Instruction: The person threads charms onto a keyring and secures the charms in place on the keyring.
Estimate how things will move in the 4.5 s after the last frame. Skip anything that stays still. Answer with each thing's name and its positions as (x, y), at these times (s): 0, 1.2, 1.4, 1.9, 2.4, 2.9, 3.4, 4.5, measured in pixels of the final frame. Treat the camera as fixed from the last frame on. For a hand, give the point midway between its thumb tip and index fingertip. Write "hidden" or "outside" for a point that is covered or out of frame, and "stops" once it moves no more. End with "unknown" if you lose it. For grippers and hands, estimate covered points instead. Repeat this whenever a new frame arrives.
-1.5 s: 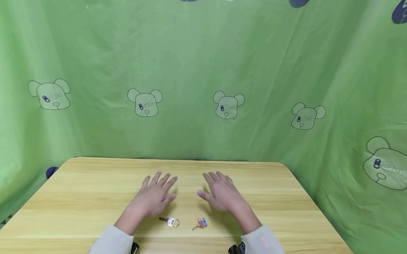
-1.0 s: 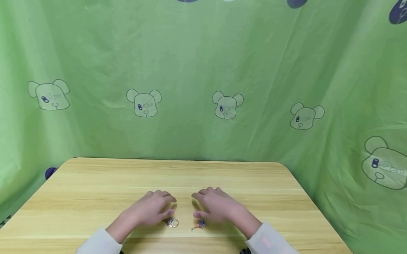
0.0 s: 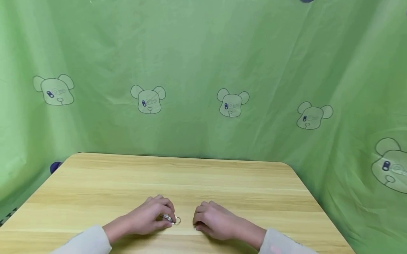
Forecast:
silver key on a keyring: (171, 219) (175, 216) (177, 211) (179, 194) (179, 184) (182, 183) stops
orange and blue charm: hidden hidden hidden hidden (200, 184) (198, 177) stops
left hand: (184, 223) (185, 215) (185, 208) (187, 188) (191, 177) (193, 174) stops
right hand: (205, 226) (206, 218) (206, 215) (205, 197) (203, 184) (200, 176) stops

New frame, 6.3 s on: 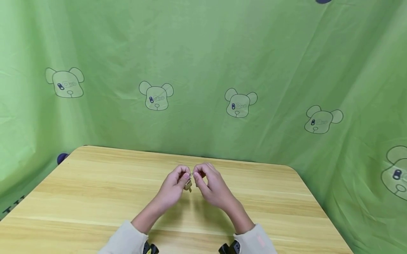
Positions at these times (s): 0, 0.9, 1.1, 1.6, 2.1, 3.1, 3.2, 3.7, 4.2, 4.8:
orange and blue charm: (202, 175) (202, 176) (201, 177) (199, 178) (196, 181) (197, 182) (197, 183) (200, 180) stops

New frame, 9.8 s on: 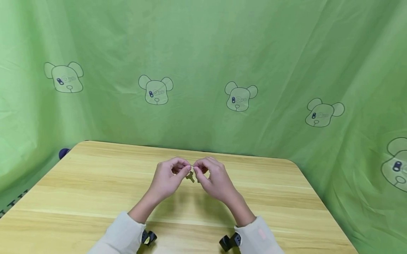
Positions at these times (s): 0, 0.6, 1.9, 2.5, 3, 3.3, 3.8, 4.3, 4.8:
silver key on a keyring: (189, 175) (189, 174) (188, 176) (187, 174) (185, 179) (183, 190) (181, 203) stops
orange and blue charm: (203, 171) (203, 171) (203, 171) (203, 172) (203, 178) (200, 187) (195, 198) stops
left hand: (201, 167) (200, 166) (199, 169) (197, 168) (195, 174) (192, 186) (190, 198) (191, 201) (191, 203)
right hand: (205, 168) (204, 168) (204, 169) (204, 170) (204, 178) (202, 190) (201, 201) stops

